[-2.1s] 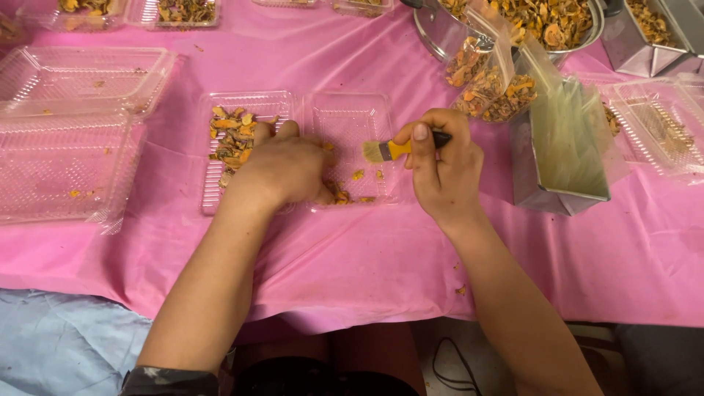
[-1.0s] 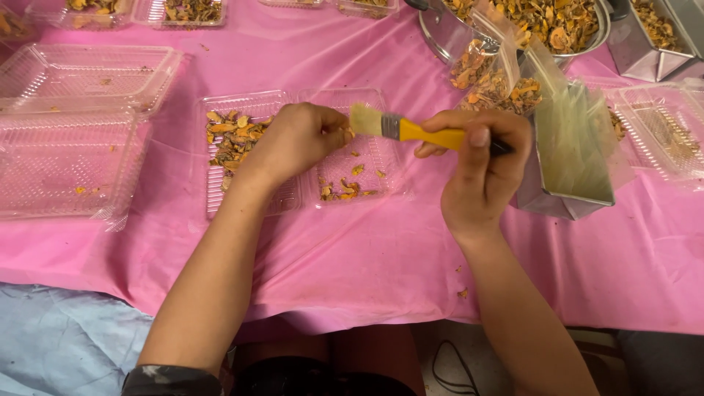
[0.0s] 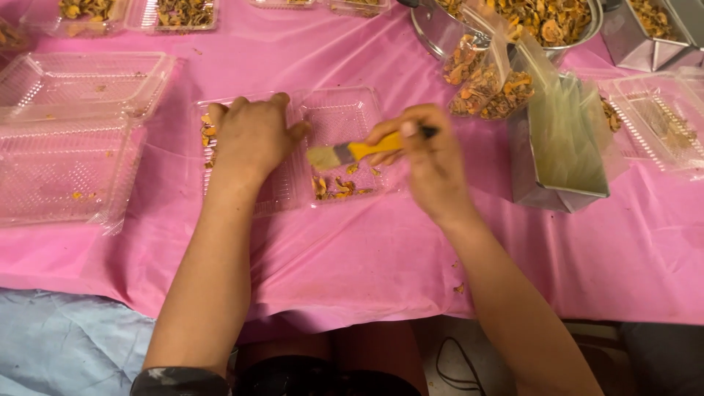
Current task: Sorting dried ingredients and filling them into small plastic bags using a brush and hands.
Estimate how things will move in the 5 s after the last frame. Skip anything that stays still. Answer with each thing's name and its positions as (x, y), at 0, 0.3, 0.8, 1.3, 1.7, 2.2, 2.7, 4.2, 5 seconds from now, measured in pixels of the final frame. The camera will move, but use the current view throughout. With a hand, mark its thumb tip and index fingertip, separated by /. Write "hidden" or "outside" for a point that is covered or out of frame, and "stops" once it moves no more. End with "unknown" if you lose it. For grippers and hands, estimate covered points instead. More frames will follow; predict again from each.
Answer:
yellow-handled brush: (367, 147) (386, 145) (384, 169) (409, 158) (403, 162) (404, 161) (401, 154) (366, 127) (405, 145)
small clear clamshell container with dried slices: (297, 152) (299, 153) (301, 154) (303, 154) (302, 155) (307, 159) (303, 161) (303, 159) (317, 141)
small pile of dried orange bits: (338, 187) (338, 187) (341, 196) (340, 196) (340, 196) (340, 196) (347, 201) (343, 189) (351, 181)
left hand: (298, 125)/(284, 106) (307, 134)/(299, 111) (315, 136)/(306, 116) (319, 157)/(313, 149) (320, 155)/(314, 151) (334, 172)/(333, 160) (345, 203)/(336, 185) (256, 114)/(267, 100) (349, 175)/(333, 133)
right hand: (409, 123)/(397, 125) (406, 127)/(401, 133) (411, 152)/(403, 157) (434, 138)/(431, 131) (435, 133)/(428, 126) (434, 125)/(429, 126) (424, 120)/(421, 122) (388, 142)/(383, 129) (450, 112)/(425, 137)

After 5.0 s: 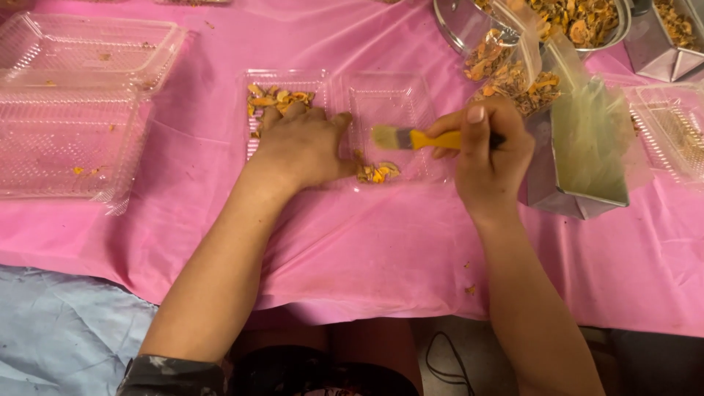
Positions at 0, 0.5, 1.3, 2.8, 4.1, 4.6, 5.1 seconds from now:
yellow-handled brush: (429, 139) (427, 154) (430, 146) (428, 131) (419, 156) (424, 139) (411, 128)
small clear clamshell container with dried slices: (336, 129) (340, 125) (329, 127) (325, 126) (330, 121) (334, 125) (312, 131)
small pile of dried orange bits: (375, 173) (369, 170) (369, 170) (365, 165) (353, 172) (350, 173) hidden
left hand: (363, 166)/(347, 121) (360, 153)/(353, 119) (367, 154)/(361, 157) (286, 96)/(286, 86) (338, 141)/(334, 120) (346, 158)/(348, 150) (345, 174)/(349, 160)
right hand: (483, 106)/(450, 131) (451, 124)/(442, 144) (447, 110)/(439, 134) (439, 115)/(437, 127) (437, 121)/(435, 137) (458, 109)/(455, 122) (446, 102)/(430, 115)

